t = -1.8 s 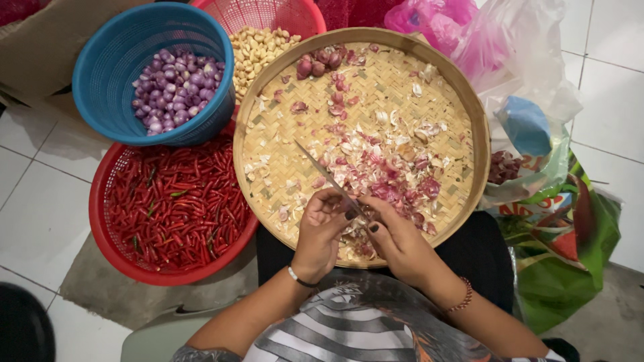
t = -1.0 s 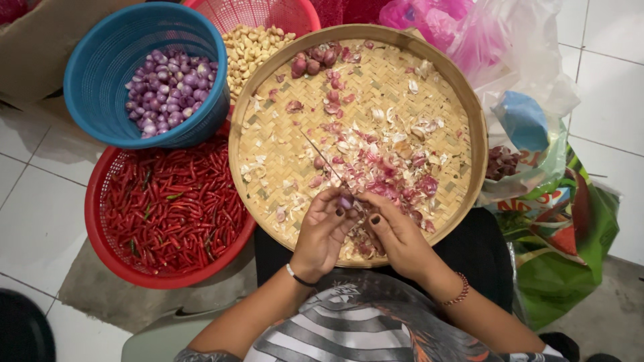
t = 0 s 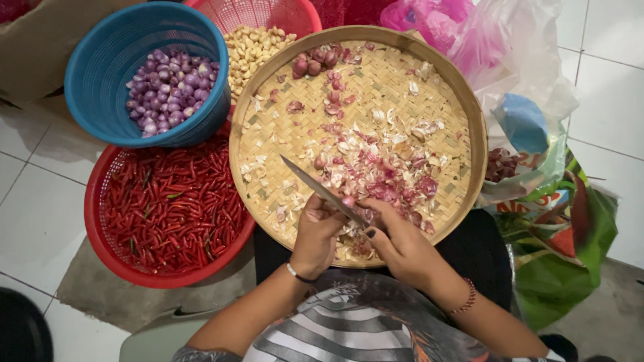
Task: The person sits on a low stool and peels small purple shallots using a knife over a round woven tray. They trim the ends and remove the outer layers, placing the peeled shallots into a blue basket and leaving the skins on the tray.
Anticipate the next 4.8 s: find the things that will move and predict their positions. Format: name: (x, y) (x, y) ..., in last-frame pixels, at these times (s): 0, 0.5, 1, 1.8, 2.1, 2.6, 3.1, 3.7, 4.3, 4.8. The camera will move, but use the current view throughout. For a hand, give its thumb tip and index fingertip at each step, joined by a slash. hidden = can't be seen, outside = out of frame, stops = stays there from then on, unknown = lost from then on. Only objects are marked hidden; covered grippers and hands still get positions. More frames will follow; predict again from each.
kitchen knife: (332, 199) (341, 189) (354, 180) (348, 184) (349, 186) (344, 180) (343, 183) (336, 180) (329, 194) (348, 189)
right hand: (371, 234)/(364, 203) (372, 223)/(360, 202) (390, 218)/(380, 209) (382, 222)/(368, 204) (380, 227)/(369, 200) (381, 221)/(366, 197) (376, 220)/(363, 197) (370, 217)/(359, 192) (368, 225)/(360, 193) (379, 211)/(366, 195)

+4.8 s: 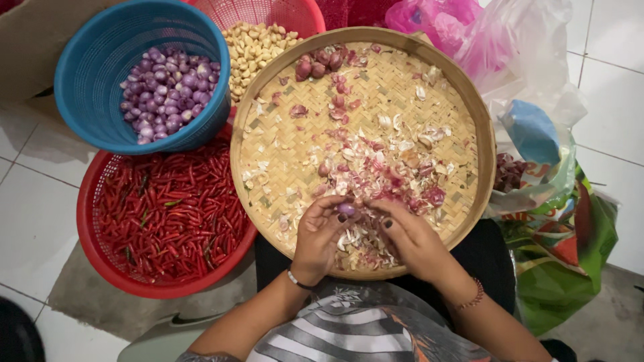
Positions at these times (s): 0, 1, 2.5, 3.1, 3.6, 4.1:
kitchen knife: (352, 199) (343, 195) (336, 201) (352, 189) (331, 210) (340, 198)
right hand: (385, 222)/(370, 205) (380, 228)/(372, 205) (374, 237)/(365, 208) (382, 227)/(363, 210) (375, 246)/(369, 213) (375, 235)/(364, 216)

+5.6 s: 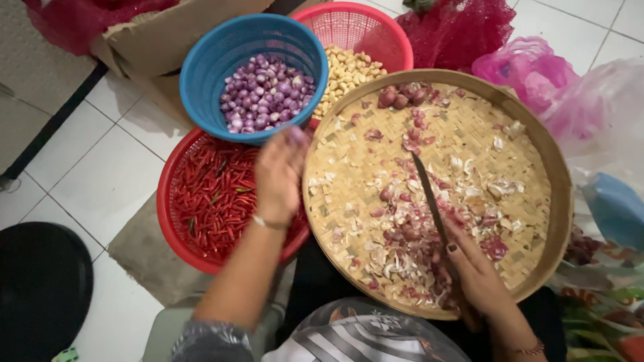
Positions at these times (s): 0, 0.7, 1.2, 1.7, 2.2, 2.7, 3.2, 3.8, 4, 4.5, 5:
kitchen knife: (436, 214) (451, 210) (407, 216) (389, 231) (392, 230) (405, 223) (428, 219) (399, 235) (405, 232) (426, 219) (403, 236)
small purple shallot: (386, 194) (387, 193) (401, 219) (406, 226) (411, 234) (416, 242) (426, 252) stops
left hand: (293, 140)/(293, 127) (387, 194)/(386, 194) (396, 223)/(410, 206) (404, 249)/(413, 227) (408, 253)/(410, 243) (413, 255)/(420, 242) (412, 251)/(424, 243) (412, 250)/(418, 232) (414, 250)/(421, 235) (415, 248)/(423, 237) (410, 249)/(416, 238)
right hand: (451, 251)/(444, 223) (467, 244)/(449, 232) (441, 261)/(431, 236) (422, 270)/(429, 239) (425, 269)/(433, 241) (434, 263)/(430, 247) (456, 260)/(439, 249) (439, 277)/(441, 243) (438, 274)/(438, 246) (453, 264)/(440, 245) (438, 273)/(444, 242)

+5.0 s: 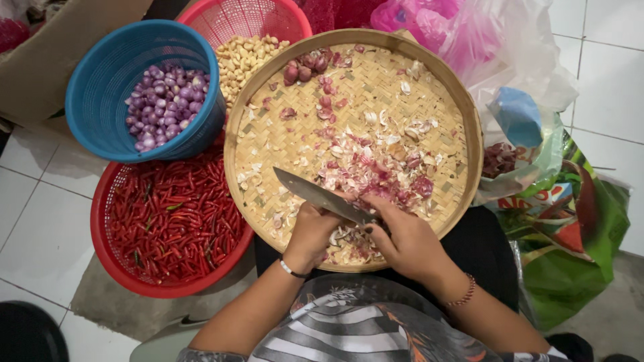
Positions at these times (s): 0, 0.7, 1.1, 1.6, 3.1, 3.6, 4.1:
kitchen knife: (330, 202) (352, 183) (360, 183) (374, 171) (356, 188) (358, 182) (361, 179)
right hand: (371, 227)/(369, 196) (378, 212)/(370, 212) (382, 210)/(370, 209) (393, 199)/(382, 195) (386, 216)/(366, 202) stops

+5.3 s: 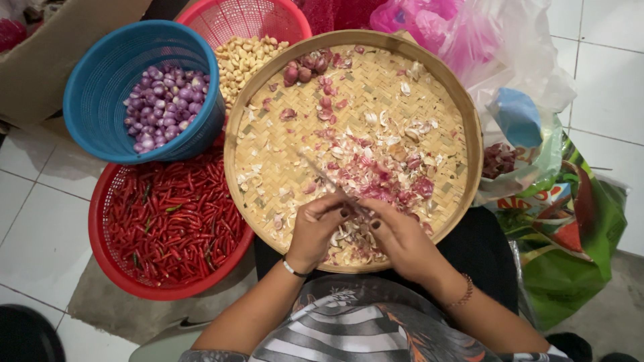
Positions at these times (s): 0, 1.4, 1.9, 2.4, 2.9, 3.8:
kitchen knife: (340, 191) (376, 165) (367, 175) (369, 171) (398, 187) (391, 229)
handful of unpeeled shallots: (304, 68) (289, 55) (297, 59) (280, 121) (280, 169) (280, 169)
left hand: (345, 211)/(351, 199) (306, 89)/(308, 67) (319, 78)/(314, 67) (308, 129)/(297, 122) (283, 123)/(284, 110) (275, 138)/(278, 131)
right hand: (374, 224)/(363, 204) (399, 198)/(388, 184) (395, 208)/(386, 194) (399, 208)/(388, 192) (431, 234)/(415, 214) (420, 254)/(422, 237)

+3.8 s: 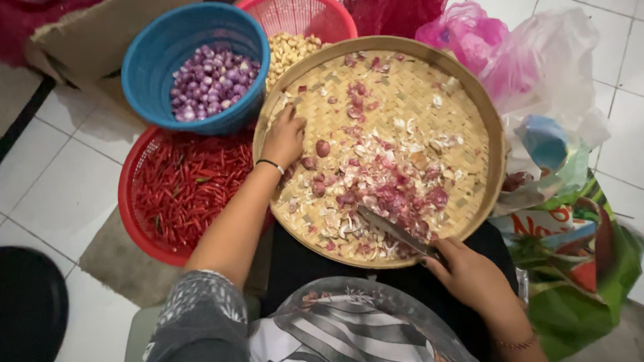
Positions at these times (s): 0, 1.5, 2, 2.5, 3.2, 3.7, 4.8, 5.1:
kitchen knife: (402, 234) (339, 185) (344, 181) (359, 177) (369, 181) (348, 183) (366, 184) (377, 181)
small purple shallot: hidden hidden hidden (363, 204) (359, 200) (347, 200) (355, 200) (347, 194)
left hand: (301, 129)/(306, 123) (356, 204)/(361, 192) (359, 213)/(364, 205) (364, 206)/(372, 193) (355, 206)/(360, 186) (357, 207)/(355, 188) (348, 202)/(352, 191) (344, 194)/(350, 184)
right hand: (428, 262)/(431, 246) (374, 216)/(377, 189) (376, 213)/(379, 192) (384, 208)/(377, 204) (401, 214)/(396, 190) (377, 217)/(372, 191) (388, 219)/(373, 201) (397, 215)/(383, 197)

